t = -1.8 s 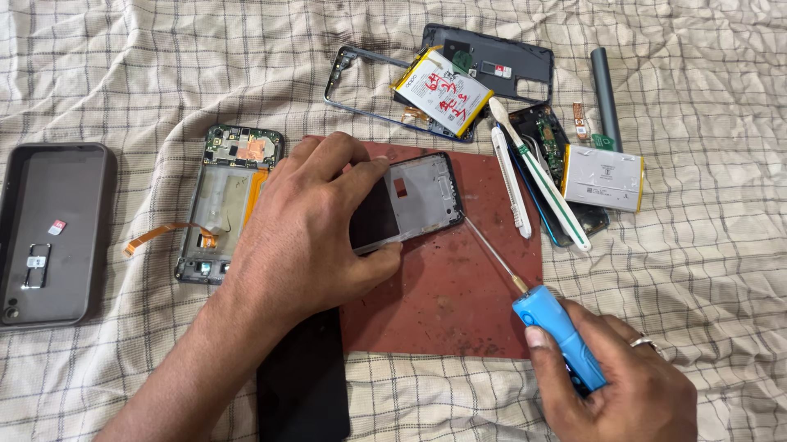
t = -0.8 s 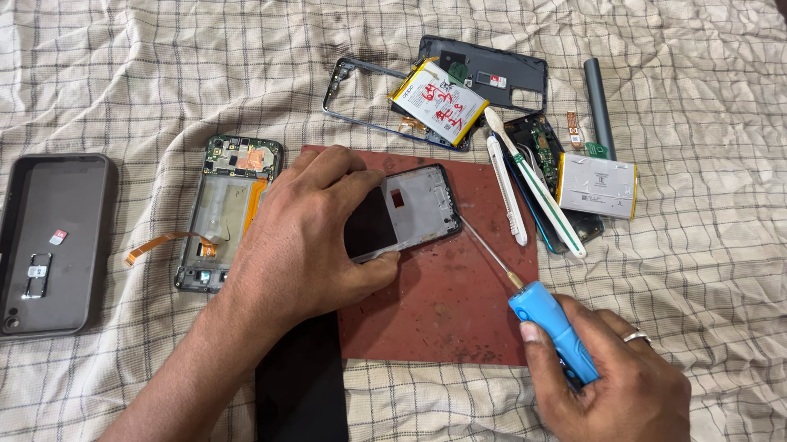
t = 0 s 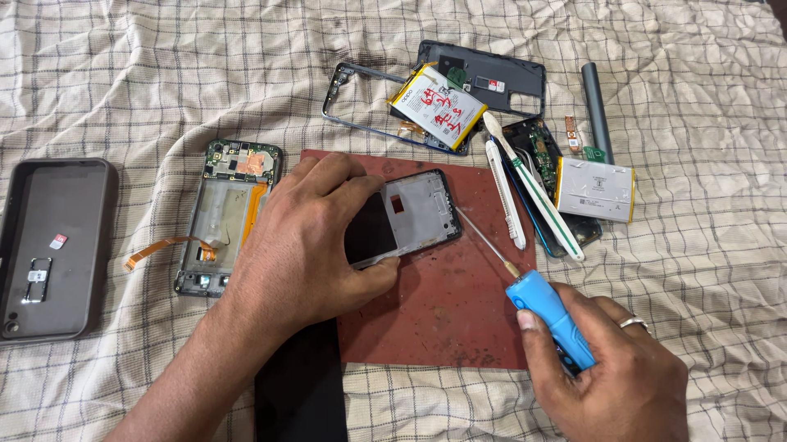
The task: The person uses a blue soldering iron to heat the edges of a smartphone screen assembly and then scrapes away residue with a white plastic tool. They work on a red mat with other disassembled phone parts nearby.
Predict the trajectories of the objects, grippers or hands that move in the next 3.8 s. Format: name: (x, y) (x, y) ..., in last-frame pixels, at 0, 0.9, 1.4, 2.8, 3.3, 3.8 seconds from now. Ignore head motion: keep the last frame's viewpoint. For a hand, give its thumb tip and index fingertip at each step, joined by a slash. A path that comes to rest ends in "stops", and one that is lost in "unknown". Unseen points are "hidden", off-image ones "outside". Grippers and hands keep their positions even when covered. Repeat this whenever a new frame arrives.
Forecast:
blue-handled tool with thin metal tip: (540, 304) (538, 288) (536, 279) (576, 295) (598, 311) (600, 314)
grey phone midframe with black patch: (381, 221) (382, 223) (383, 223) (393, 241) (409, 238) (412, 240)
left hand: (383, 261)/(373, 187) (384, 263)/(375, 187) (383, 263)/(374, 187) (377, 293)/(402, 198) (380, 293)/(431, 212) (354, 267)/(442, 217)
right hand: (529, 320)/(553, 289) (524, 301)/(543, 265) (524, 290)/(541, 262) (572, 317)/(587, 275) (591, 340)/(611, 283) (593, 343)/(607, 279)

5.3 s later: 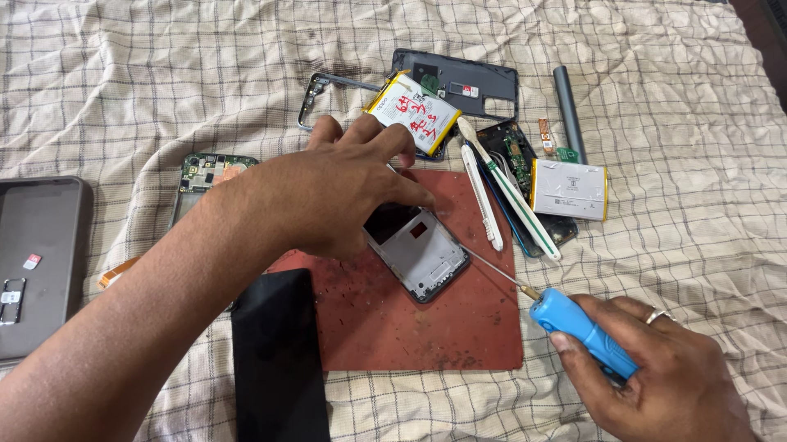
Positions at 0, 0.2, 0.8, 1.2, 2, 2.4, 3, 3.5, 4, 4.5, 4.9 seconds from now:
blue-handled tool with thin metal tip: (567, 320) (567, 316) (574, 330) (562, 316) (556, 314) (554, 311) (549, 303) (552, 300) (559, 343) (556, 366) (553, 355)
left hand: (343, 255)/(436, 208) (344, 248)/(434, 207) (340, 239)/(434, 208) (340, 233)/(439, 210) (339, 239)/(437, 209) (343, 242)/(439, 210) (343, 231)/(443, 209) (341, 234)/(440, 203) (415, 266)/(405, 264) (396, 283)/(362, 284) (387, 265)/(356, 267)
right hand: (561, 344)/(571, 300) (560, 339)/(572, 296) (571, 354)/(581, 308) (561, 343)/(576, 297) (547, 336)/(561, 295) (543, 329)/(556, 289) (545, 321)/(555, 284) (545, 318)/(558, 285) (558, 365)/(564, 315) (558, 396)/(573, 336) (560, 385)/(581, 332)

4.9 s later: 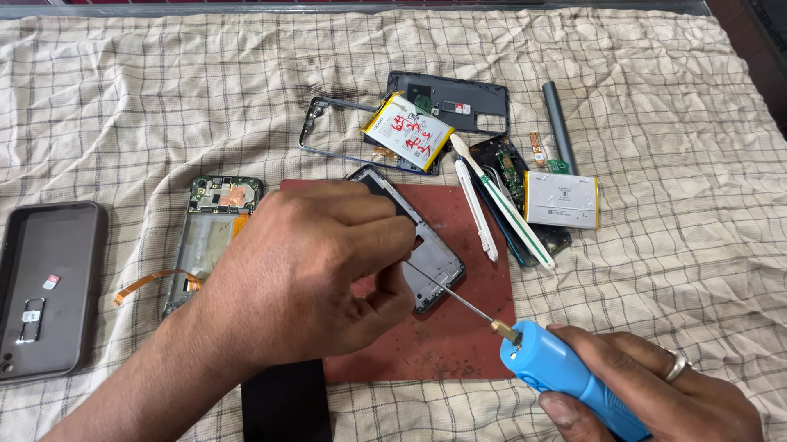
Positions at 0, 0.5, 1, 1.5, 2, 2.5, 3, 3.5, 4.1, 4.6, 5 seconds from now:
blue-handled tool with thin metal tip: (550, 365) (617, 339) (554, 317) (541, 313) (523, 292) (509, 281) (506, 271) (536, 313) (564, 332) (566, 330) (575, 336)
grey phone midframe with black patch: (418, 243) (418, 243) (418, 243) (391, 238) stops
left hand: (381, 281)/(351, 283) (276, 198)/(265, 192) (318, 233)/(305, 192) (384, 258)/(346, 181) (385, 264)/(347, 182) (384, 266)/(346, 186) (381, 266)/(344, 189) (400, 246)/(401, 236) (335, 203)/(321, 209) (363, 259)/(413, 189) (370, 273)/(407, 198)
right hand: (557, 396)/(576, 342) (606, 358)/(619, 303) (552, 342)/(561, 295) (535, 332)/(547, 292) (518, 312)/(534, 279) (499, 296)/(515, 270) (500, 283)/(509, 254) (541, 339)/(547, 290) (564, 354)/(577, 303) (566, 355)/(579, 301) (572, 357)/(582, 308)

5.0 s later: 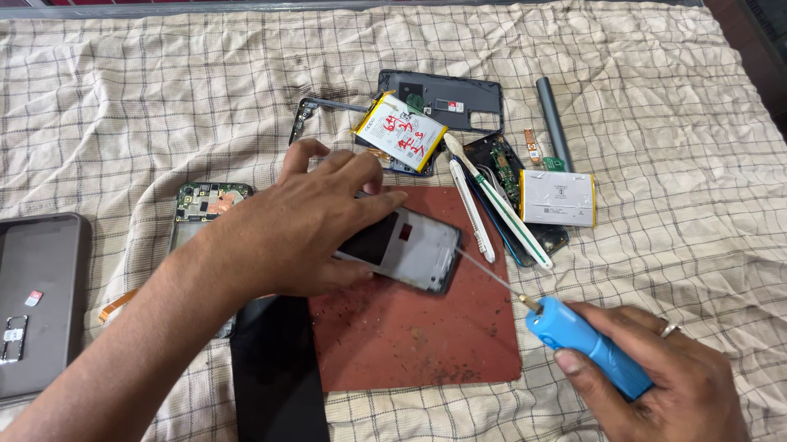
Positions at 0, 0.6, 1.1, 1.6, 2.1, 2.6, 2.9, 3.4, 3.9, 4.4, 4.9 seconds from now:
blue-handled tool with thin metal tip: (569, 334) (580, 301) (553, 298) (545, 323) (563, 322) (559, 317) (556, 314) (547, 308) (539, 300) (525, 287) (520, 282)
grey phone midframe with black patch: (386, 242) (419, 238) (401, 227) (388, 227) stops
left hand: (361, 275)/(397, 199) (402, 212)/(401, 201) (382, 208)/(376, 168) (362, 204)/(349, 178) (359, 201)/(348, 177) (359, 202)/(350, 176) (360, 204)/(353, 180) stops
right hand: (567, 355)/(576, 305) (595, 312)/(581, 288) (566, 312)/(553, 285) (545, 342)/(549, 301) (558, 344)/(568, 296) (559, 337)/(563, 289) (554, 335)/(562, 290) (545, 330)/(550, 288) (531, 315)/(545, 280) (515, 302)/(537, 270) (513, 298)/(528, 266)

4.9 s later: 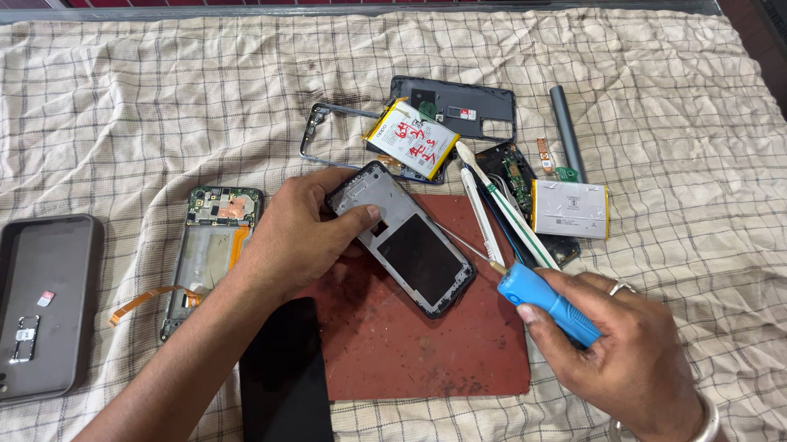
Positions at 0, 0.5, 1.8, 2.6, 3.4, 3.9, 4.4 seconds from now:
blue-handled tool with thin metal tip: (534, 295) (537, 287) (522, 275) (517, 270) (501, 252) (512, 265) (508, 263)
right hand: (526, 311)/(542, 278) (536, 307)/(552, 271) (517, 293)/(529, 261) (510, 285)/(524, 254) (495, 268)/(510, 237) (507, 280)/(519, 251) (502, 277)/(514, 249)

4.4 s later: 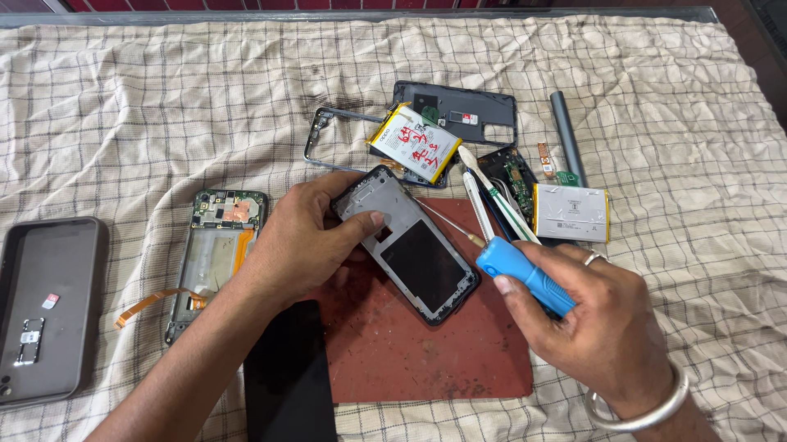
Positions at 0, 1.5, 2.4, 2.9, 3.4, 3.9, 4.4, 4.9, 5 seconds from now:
blue-handled tool with thin metal tip: (512, 266) (499, 253) (499, 246) (495, 243) (500, 246) (497, 246) (495, 239) stops
right hand: (507, 281)/(518, 252) (491, 268)/(502, 236) (489, 261)/(506, 229) (488, 258)/(504, 226) (494, 263)/(511, 231) (488, 261)/(505, 230) (486, 254)/(506, 223) stops

